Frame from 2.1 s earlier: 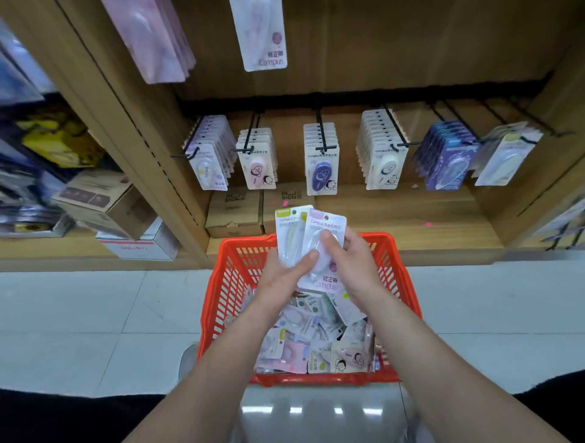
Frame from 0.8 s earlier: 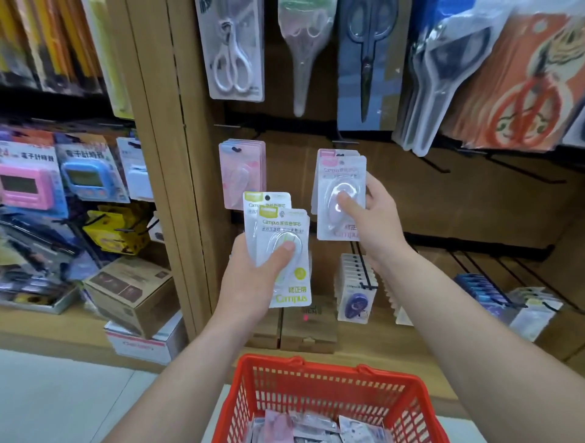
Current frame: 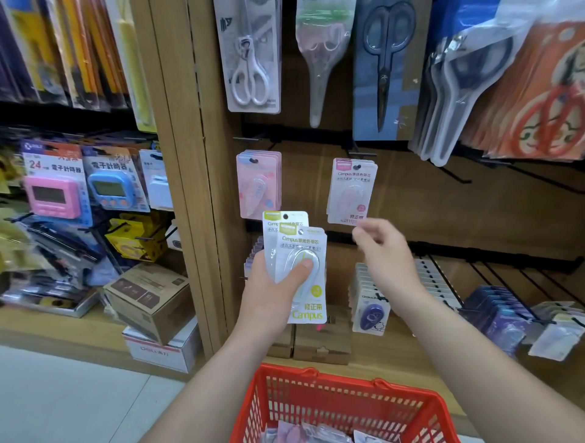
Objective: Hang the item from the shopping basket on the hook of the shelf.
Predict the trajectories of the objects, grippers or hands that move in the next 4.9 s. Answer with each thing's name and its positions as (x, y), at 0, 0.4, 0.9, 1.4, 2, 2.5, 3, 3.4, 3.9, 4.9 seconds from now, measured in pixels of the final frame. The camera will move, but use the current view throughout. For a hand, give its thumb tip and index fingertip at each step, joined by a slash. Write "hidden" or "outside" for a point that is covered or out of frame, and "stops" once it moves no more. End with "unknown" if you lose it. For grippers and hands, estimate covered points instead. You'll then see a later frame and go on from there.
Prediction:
correction tape pack with yellow label: (302, 274) (348, 302) (501, 331) outside (577, 345) outside hidden hidden hidden hidden
correction tape pack with yellow label: (280, 242) (328, 270) (442, 326) (542, 357) (563, 346) (582, 371) outside (577, 347) outside hidden
correction tape pack with yellow label: hidden hidden (458, 368) (545, 392) (552, 375) (558, 363) (555, 368) (564, 374) outside outside
left hand: (309, 260)/(298, 249) (356, 291)/(341, 272) (437, 331)/(433, 318) (526, 363)/(522, 338) (553, 353)/(537, 327) outside/(546, 346) (543, 373)/(531, 347) (553, 384)/(538, 357) (563, 392)/(546, 367) (567, 399)/(552, 368)
right hand: (356, 227)/(355, 223) (352, 303)/(357, 289) (502, 328)/(502, 316) outside outside (572, 369)/(574, 361) outside outside (576, 378)/(577, 363) outside

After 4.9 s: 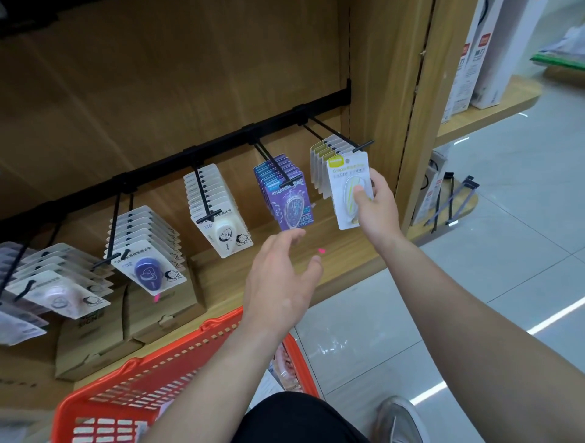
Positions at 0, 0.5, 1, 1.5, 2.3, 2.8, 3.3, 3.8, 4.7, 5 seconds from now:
correction tape pack with yellow label: (351, 190) (342, 183) (348, 181) stops
pink patterned correction tape pack: hidden hidden hidden hidden hidden (170, 417) (176, 419) (179, 440) (168, 420) (189, 415)
correction tape pack with blue label: hidden hidden hidden hidden (210, 397) (205, 417) (204, 438) (216, 412) (214, 404) (214, 417)
correction tape pack with blue label: hidden hidden hidden hidden hidden (197, 397) (200, 404) (215, 384) (219, 379) hidden
left hand: (315, 255)/(303, 229) (312, 252)/(301, 228) (213, 302)/(198, 272) outside/(132, 419) (191, 414)/(196, 408) (181, 422)/(157, 410) (185, 426)/(168, 420) (165, 426)/(173, 425) (162, 426)/(148, 436) (187, 423)/(182, 416)
right hand: (360, 189)/(355, 171) (349, 176)/(355, 161) (230, 276)/(248, 247) (209, 389)/(224, 369) (215, 381)/(224, 368) (203, 412)/(213, 386) outside/(198, 412) (213, 410)/(213, 388) (205, 404)/(214, 385) (195, 409)/(201, 396)

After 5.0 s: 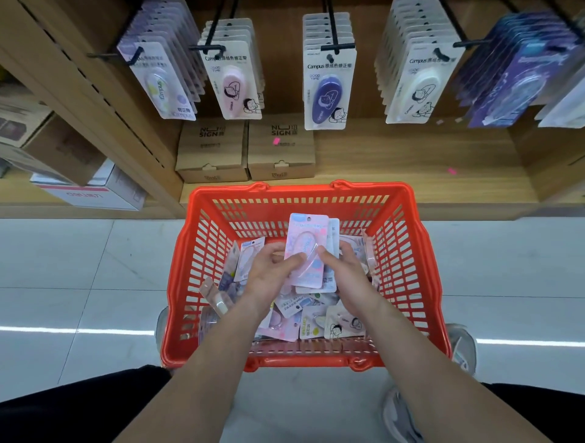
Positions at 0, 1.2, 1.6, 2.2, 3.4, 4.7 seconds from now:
pink patterned correction tape pack: (306, 249) (269, 263) (261, 272) (259, 237) outside outside
correction tape pack with blue label: (329, 260) hidden hidden hidden (8, 40) outside
white correction tape pack with pink label: hidden hidden (306, 299) (325, 238) outside outside
left hand: (307, 254)/(294, 247) (276, 268)/(262, 257) (273, 276)/(257, 261) (268, 245)/(249, 229) outside outside
right hand: (316, 246)/(320, 239) (308, 274)/(318, 284) (299, 305)/(306, 277) (317, 247)/(317, 227) outside outside

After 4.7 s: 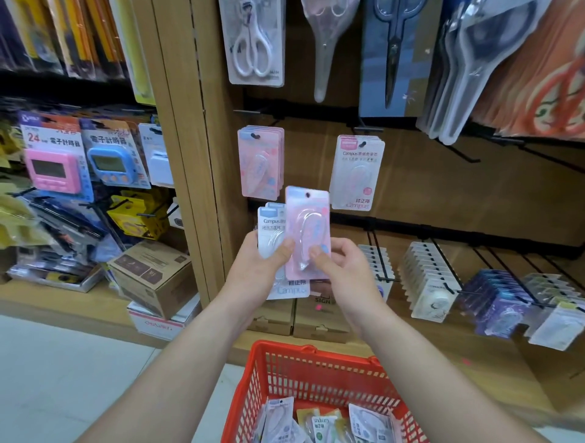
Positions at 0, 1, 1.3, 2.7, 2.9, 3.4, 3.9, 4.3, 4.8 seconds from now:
pink patterned correction tape pack: (307, 233) (259, 168) (258, 170) (261, 165) stops
correction tape pack with blue label: (277, 253) (196, 227) (192, 228) (487, 278) (496, 221) (483, 194) (466, 190) (484, 192) (484, 192)
correction tape pack with blue label: hidden hidden hidden (382, 271) (385, 244) (366, 228) (381, 237) (398, 240) (471, 197)
left hand: (296, 236)/(287, 227) (214, 221)/(201, 207) (211, 223)/(196, 209) (395, 270)/(384, 250) (395, 247)/(383, 224) (375, 228)/(361, 207) (384, 240)/(379, 216) (399, 246)/(395, 223) (395, 240)/(393, 222)
right hand: (310, 247)/(313, 243) (262, 177)/(275, 173) (261, 178)/(274, 175) (467, 257)/(462, 243) (492, 205)/(487, 188) (493, 179)/(484, 166) (467, 186)/(465, 187) (407, 242)/(406, 232) (489, 197)/(481, 180)

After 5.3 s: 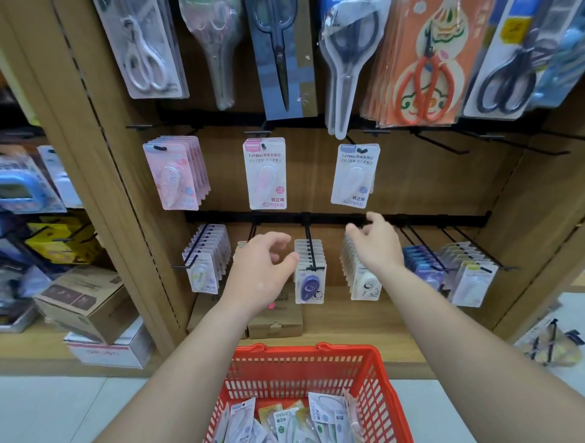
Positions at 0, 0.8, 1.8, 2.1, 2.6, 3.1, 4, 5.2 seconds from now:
correction tape pack with green label: hidden outside (301, 442) outside outside (307, 436) hidden hidden
correction tape pack with blue label: hidden (327, 411) (327, 411) (327, 411) (327, 411) (327, 411) (327, 411) outside
left hand: (294, 249)/(290, 233) outside/(253, 439) outside outside outside outside/(278, 441) outside outside
right hand: (350, 222)/(367, 212) (319, 437)/(323, 419) (294, 440)/(303, 426) (293, 440)/(299, 428) outside/(291, 438) (298, 426)/(294, 422) (305, 437)/(311, 428) outside

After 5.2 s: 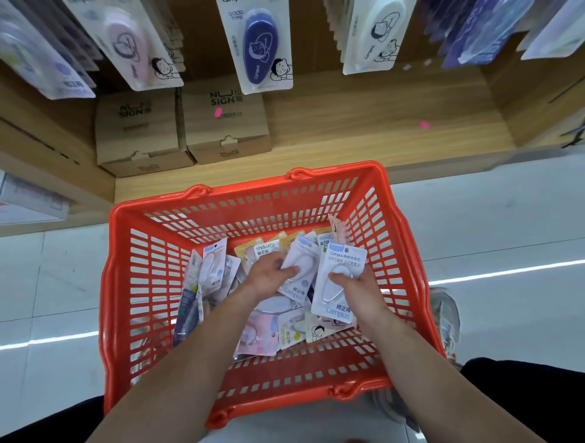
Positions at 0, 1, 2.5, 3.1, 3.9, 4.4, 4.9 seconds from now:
correction tape pack with blue label: (338, 282) (348, 305) (569, 61) outside outside outside hidden
correction tape pack with blue label: (300, 268) (369, 317) (517, 145) outside outside outside outside
correction tape pack with blue label: hidden (334, 254) (266, 198) hidden hidden hidden hidden
left hand: (298, 266)/(295, 263) (335, 248)/(328, 244) (285, 164)/(239, 91) unknown
right hand: (330, 275)/(336, 265) (346, 295)/(349, 286) unknown

